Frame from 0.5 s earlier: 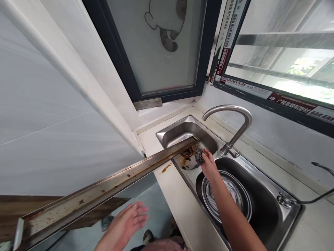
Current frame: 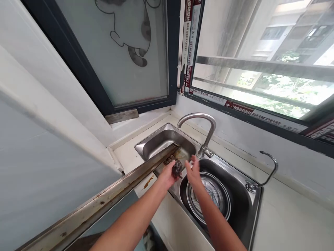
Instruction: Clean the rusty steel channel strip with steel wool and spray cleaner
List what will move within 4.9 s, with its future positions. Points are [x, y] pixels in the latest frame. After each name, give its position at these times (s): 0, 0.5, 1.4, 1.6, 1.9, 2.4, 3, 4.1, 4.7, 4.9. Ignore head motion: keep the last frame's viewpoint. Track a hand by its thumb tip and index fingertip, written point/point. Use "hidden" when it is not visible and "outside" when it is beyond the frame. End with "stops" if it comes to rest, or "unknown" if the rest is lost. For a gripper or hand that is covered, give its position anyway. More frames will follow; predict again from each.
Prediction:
steel wool scrubber: [177, 168] [177, 153] [180, 150] [181, 151] [180, 151] [179, 154] [176, 152] [176, 149] [176, 147] [180, 148]
left hand: [176, 160]/[177, 163] [176, 145]/[177, 147] [177, 143]/[181, 145] [178, 143]/[181, 145] [177, 144]/[181, 146] [177, 146]/[180, 148] [173, 146]/[175, 147] [174, 143]/[177, 145] stops
right hand: [188, 161]/[193, 156] [212, 148]/[219, 145] [212, 149]/[219, 146] [212, 149]/[220, 147] [212, 150]/[220, 147] [201, 154]/[206, 152] [175, 147]/[174, 149] unknown

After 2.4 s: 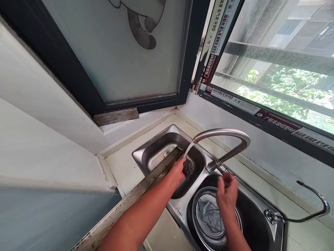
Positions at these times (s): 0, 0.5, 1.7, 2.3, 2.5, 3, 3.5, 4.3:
steel wool scrubber: [187, 167] [183, 163] [183, 160] [184, 159] [188, 160] [186, 160] [188, 162] [186, 163]
left hand: [185, 157]/[188, 159] [179, 156]/[181, 157] [181, 152]/[184, 155] [183, 151]/[185, 153] [184, 151]/[185, 154] [183, 147]/[181, 152] [187, 157]/[185, 155] [182, 152]/[184, 156]
right hand: [218, 175]/[223, 171] [182, 158]/[181, 159] unknown

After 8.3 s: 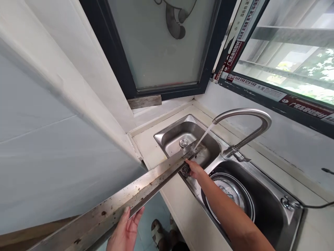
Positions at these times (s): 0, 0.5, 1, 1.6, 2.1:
long rusty steel channel strip: [133, 197] [131, 196] [135, 195] [150, 193] [149, 194]
steel wool scrubber: [186, 169] [182, 166] [186, 169] [201, 167] [204, 168]
left hand: [129, 209]/[128, 205] [123, 213]/[122, 213] [117, 218]/[117, 213] [142, 208]/[142, 203] [141, 207]/[143, 206]
right hand: [184, 159]/[184, 161] [179, 154]/[179, 158] [183, 159]/[184, 161] [196, 158]/[197, 161] [197, 159]/[198, 162]

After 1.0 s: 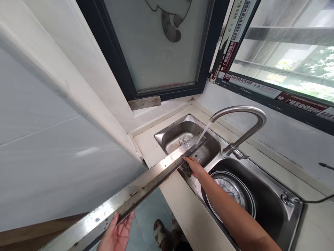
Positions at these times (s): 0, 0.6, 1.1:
long rusty steel channel strip: [137, 192] [151, 191] [150, 192]
steel wool scrubber: [186, 167] [200, 165] [203, 165]
left hand: [120, 214]/[120, 210] [144, 205]/[143, 200] [142, 204]/[145, 203]
right hand: [183, 157]/[184, 159] [196, 156]/[197, 159] [196, 157]/[198, 160]

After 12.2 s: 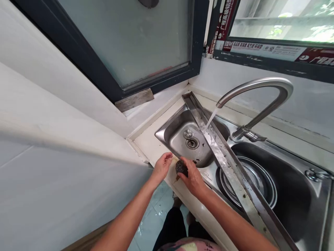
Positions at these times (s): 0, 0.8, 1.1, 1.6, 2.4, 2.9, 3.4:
long rusty steel channel strip: [230, 165] [230, 165] [230, 165] [230, 165] [230, 165] [230, 165] [224, 157]
steel wool scrubber: [181, 168] [203, 158] [211, 156] [209, 139] [210, 121] [210, 125] [242, 144]
left hand: [172, 158]/[172, 155] [187, 158]/[176, 147] [199, 168]/[195, 153] [196, 148]/[192, 142] [211, 111]/[211, 115] [209, 115]/[209, 120] [206, 128]/[208, 131]
right hand: [181, 174]/[179, 159] [201, 161]/[206, 151] [208, 159]/[215, 149] [210, 137]/[210, 132] [211, 116]/[210, 115] [209, 118]/[210, 124] [239, 140]/[242, 147]

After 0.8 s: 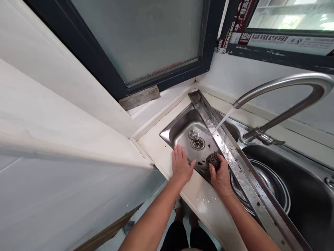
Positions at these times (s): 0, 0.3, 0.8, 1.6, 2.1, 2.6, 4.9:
long rusty steel channel strip: [240, 169] [240, 169] [240, 169] [240, 169] [240, 169] [236, 161] [277, 183]
steel wool scrubber: [213, 161] [223, 160] [220, 141] [222, 121] [221, 125] [258, 148] hidden
left hand: [195, 160]/[183, 148] [209, 172]/[204, 156] [206, 150]/[201, 144] [224, 110]/[223, 115] [220, 115]/[220, 120] [216, 129]/[218, 131] [242, 159]/[241, 154]
right hand: [212, 165]/[217, 154] [220, 163]/[228, 153] [222, 139]/[221, 133] [223, 116]/[221, 115] [220, 118]/[221, 125] [256, 143]/[258, 151] unknown

